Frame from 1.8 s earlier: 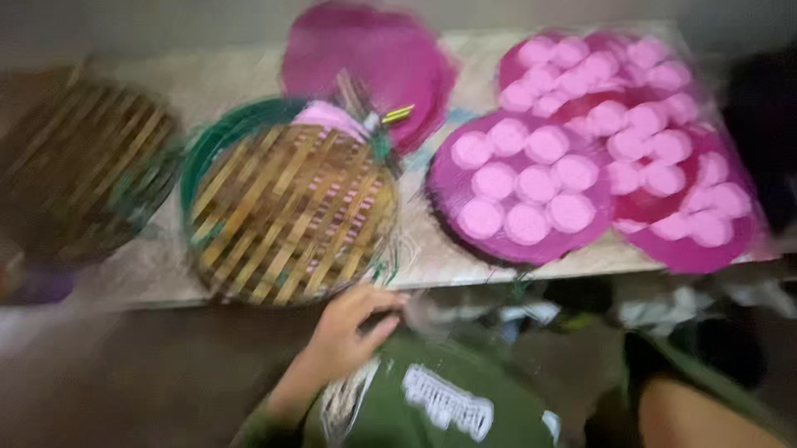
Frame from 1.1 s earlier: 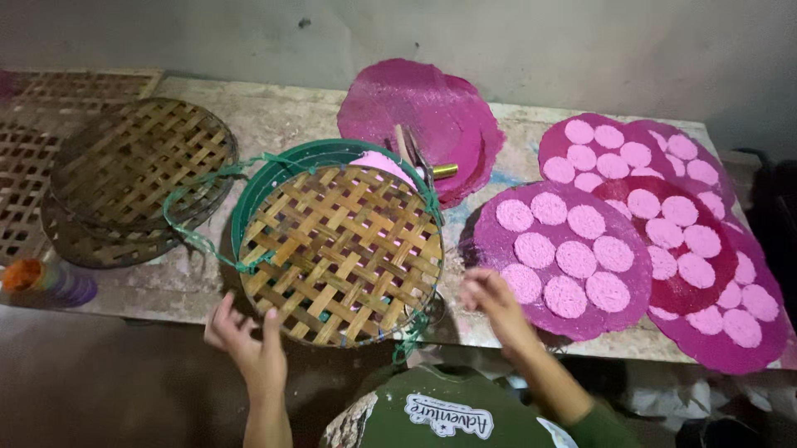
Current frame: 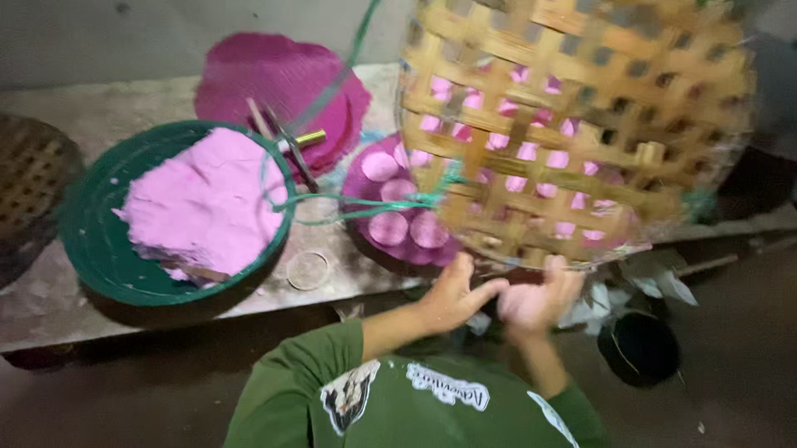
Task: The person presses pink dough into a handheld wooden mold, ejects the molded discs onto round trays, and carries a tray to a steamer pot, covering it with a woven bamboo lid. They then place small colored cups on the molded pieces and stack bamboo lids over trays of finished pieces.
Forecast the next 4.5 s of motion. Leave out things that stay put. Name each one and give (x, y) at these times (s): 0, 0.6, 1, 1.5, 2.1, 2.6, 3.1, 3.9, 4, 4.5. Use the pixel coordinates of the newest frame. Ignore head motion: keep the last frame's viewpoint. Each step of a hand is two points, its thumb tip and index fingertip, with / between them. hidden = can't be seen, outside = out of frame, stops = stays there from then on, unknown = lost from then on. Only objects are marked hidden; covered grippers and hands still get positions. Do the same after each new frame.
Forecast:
woven bamboo tray with green strings: (575, 118) (655, 331) (562, 311) (459, 243) (440, 205) (417, 191) (419, 196) (412, 194) stops
purple mesh sheet with dough discs: (401, 205) (427, 196) (424, 191) (432, 185) (458, 200) (425, 182) (424, 191) (416, 189) stops
left hand: (489, 289)/(476, 266) (458, 262)/(469, 236) (454, 233)/(450, 227) (467, 225)/(465, 218) (382, 227)/(350, 212) (366, 221)/(350, 211) (368, 235)/(349, 220) (361, 233)/(343, 219) (360, 236)/(342, 224) (336, 321)/(328, 298)
right hand: (556, 262)/(570, 234) (778, 397)/(758, 378) (667, 342)/(648, 322) (534, 280)/(525, 261) (516, 240)/(514, 225) (468, 208)/(461, 199) (473, 237)/(491, 232) (443, 263)/(443, 251) (446, 266)/(446, 253) (398, 303)/(392, 293)

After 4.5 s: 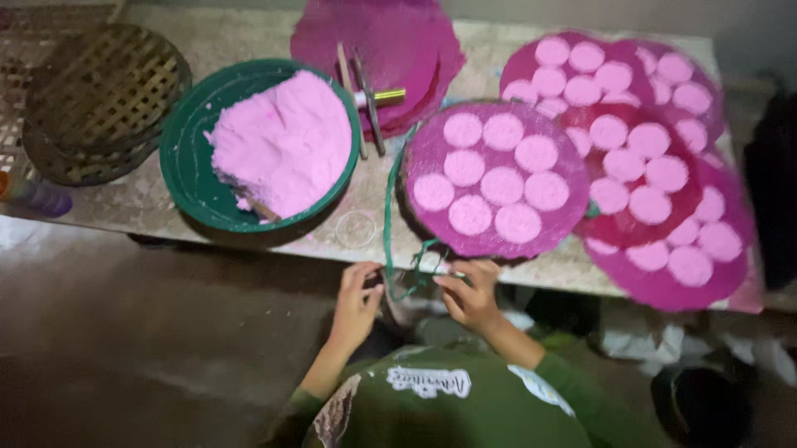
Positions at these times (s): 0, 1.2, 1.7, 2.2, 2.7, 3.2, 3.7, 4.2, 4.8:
small orange cup: hidden (23, 167) (92, 130) (339, 191) (492, 193) (432, 148) (537, 102) (552, 123) (567, 228)
small green cup: hidden hidden hidden (360, 206) (478, 201) (423, 158) (431, 158) stops
small green cup: hidden hidden hidden (388, 198) (491, 197) (511, 171) (529, 147) (546, 124) (551, 119)
small clear reddish cup: hidden hidden hidden (338, 217) (371, 214) (388, 169) (381, 170) (383, 172) (387, 163)
stack of small pink and blue cups: hidden (57, 187) (138, 163) (359, 229) (378, 230) (391, 185) (383, 189) (384, 191) (379, 180)
left hand: (378, 288)/(376, 264) (69, 170)/(14, 177) (146, 168)/(95, 130) (375, 242)/(348, 183) (396, 231)/(358, 200) (402, 187)/(373, 158) (401, 192)/(364, 167) (403, 199)/(367, 171) (367, 238)/(368, 205)
right hand: (444, 291)/(439, 280) (297, 201)/(283, 190) (190, 172)/(166, 138) (355, 226)/(347, 170) (480, 215)/(485, 177) (430, 169)/(436, 132) (515, 115)/(543, 89) (529, 143)/(564, 111) (545, 245)/(594, 215)

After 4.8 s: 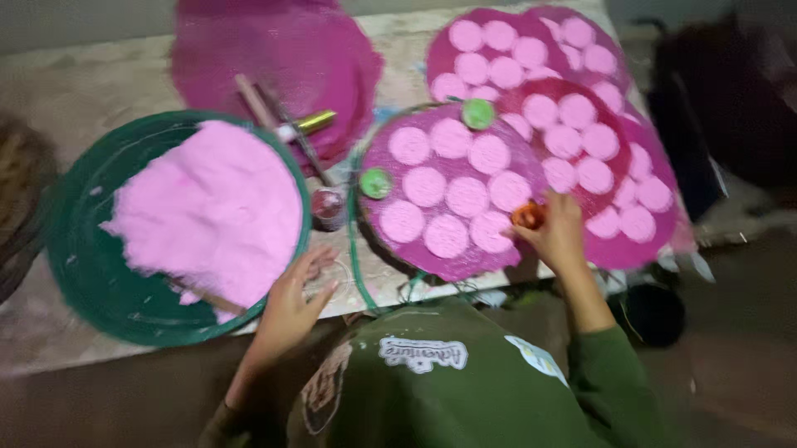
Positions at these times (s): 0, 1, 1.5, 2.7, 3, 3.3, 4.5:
round woven bamboo lid: (15, 193) outside outside (164, 112) (156, 127) (133, 125) (437, 181)
round woven bamboo lid: hidden outside outside (147, 130) (146, 144) stops
stack of woven bamboo lids: hidden outside outside (154, 141) (152, 153) (146, 164) (146, 164)
left hand: (334, 286)/(324, 248) outside outside (81, 195)/(45, 205) (128, 216)/(66, 207) (85, 219)/(3, 205) (392, 253)/(353, 236)
right hand: (507, 234)/(544, 195) (342, 117)/(341, 96) (364, 145)/(362, 126) (248, 79)/(247, 52) (248, 85)/(259, 56) (257, 111)/(256, 71) (514, 178)/(520, 150)

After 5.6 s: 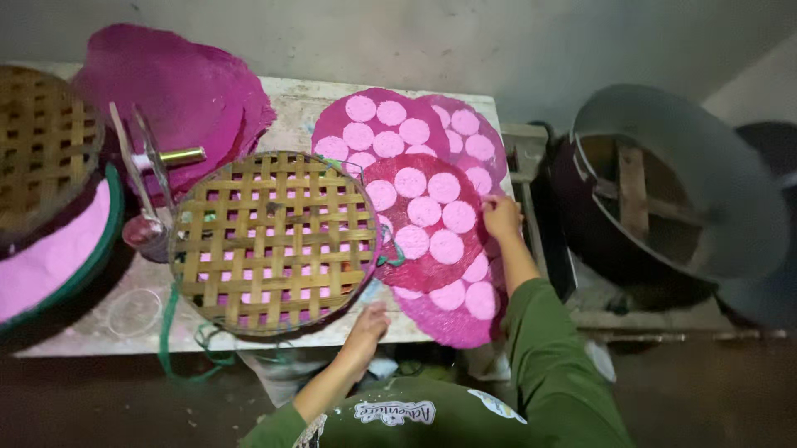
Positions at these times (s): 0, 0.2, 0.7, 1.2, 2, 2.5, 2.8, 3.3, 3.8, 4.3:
dark red mesh sheet with dough discs: (423, 221) (420, 219) (417, 218) (417, 212) (531, 191) (270, 187) (261, 234) (249, 229) stops
small clear reddish cup: (143, 233) (143, 233) (143, 233) (143, 233) (143, 233) (143, 233) (143, 233) (157, 227) (168, 223) (219, 231)
left hand: (389, 319)/(387, 301) (383, 290)/(370, 273) (384, 262)/(377, 247) (384, 252)/(381, 235) (408, 165)/(417, 169) (192, 191)/(191, 185) (220, 275)/(216, 265) (159, 240)/(149, 205) (170, 219)/(178, 196) (213, 275)/(194, 188)
right hand: (479, 196)/(481, 192) (468, 194)/(478, 194) (458, 181)/(464, 175) (459, 154)/(459, 152) (582, 119)/(581, 120) (372, 132)/(371, 131) (372, 190)/(373, 189) (388, 205)/(392, 200) (390, 226)/(383, 220) (232, 229)/(234, 217)

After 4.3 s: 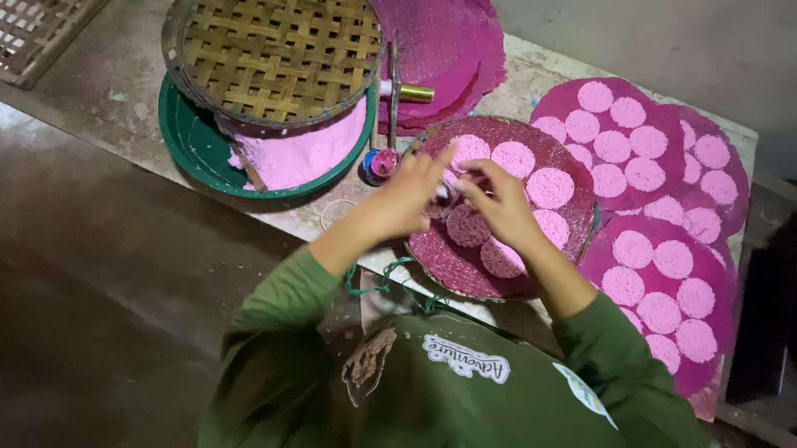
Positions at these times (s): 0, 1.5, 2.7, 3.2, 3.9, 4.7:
round woven bamboo lid: (276, 50) (276, 50) (276, 50) (279, 36) (507, 165) (481, 206)
small clear reddish cup: (446, 189) (582, 207) (587, 187) (587, 187) hidden hidden
small translucent blue-purple cup: (441, 195) (434, 143) (434, 143) (434, 143) hidden hidden
small translucent green cup: (437, 203) (433, 239) (433, 239) (433, 239) hidden hidden
left hand: (423, 225)/(448, 142) (396, 231)/(386, 201) (322, 148)/(286, 129) (237, 76)/(200, 88) (388, 181)/(384, 155) (380, 210)/(357, 182)
right hand: (461, 192)/(463, 180) (598, 200)/(599, 193) (628, 234)/(633, 225) (639, 242)/(643, 232) (618, 225)/(629, 196) (558, 256)/(585, 240)

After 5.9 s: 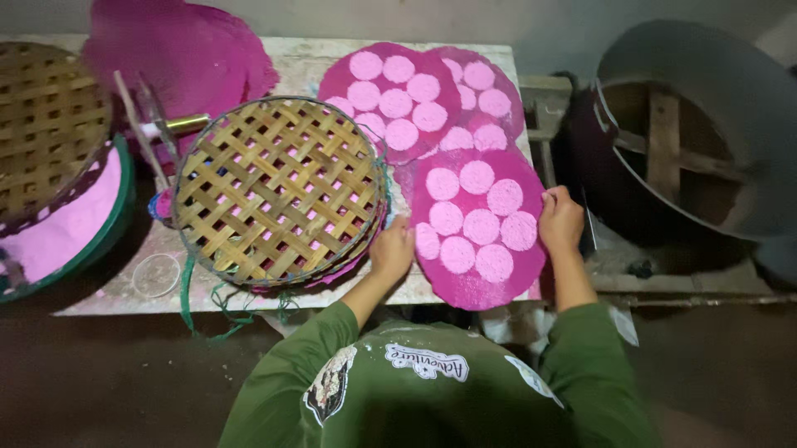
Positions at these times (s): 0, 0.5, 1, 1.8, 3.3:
magenta mesh sheet with dough discs: (476, 228) (436, 157) (310, 169) (332, 167) (332, 167)
stack of small pink and blue cups: (163, 205) (163, 205) (163, 205) (190, 185) (197, 216)
left hand: (416, 228)/(409, 224) (321, 145)/(322, 143) (229, 189)/(223, 187) (235, 192)/(205, 166) (273, 237)/(245, 191)
right hand: (545, 189)/(547, 191) (529, 75)/(527, 80) (388, 101)/(392, 102) (449, 146)/(449, 146) (304, 219)/(288, 194)

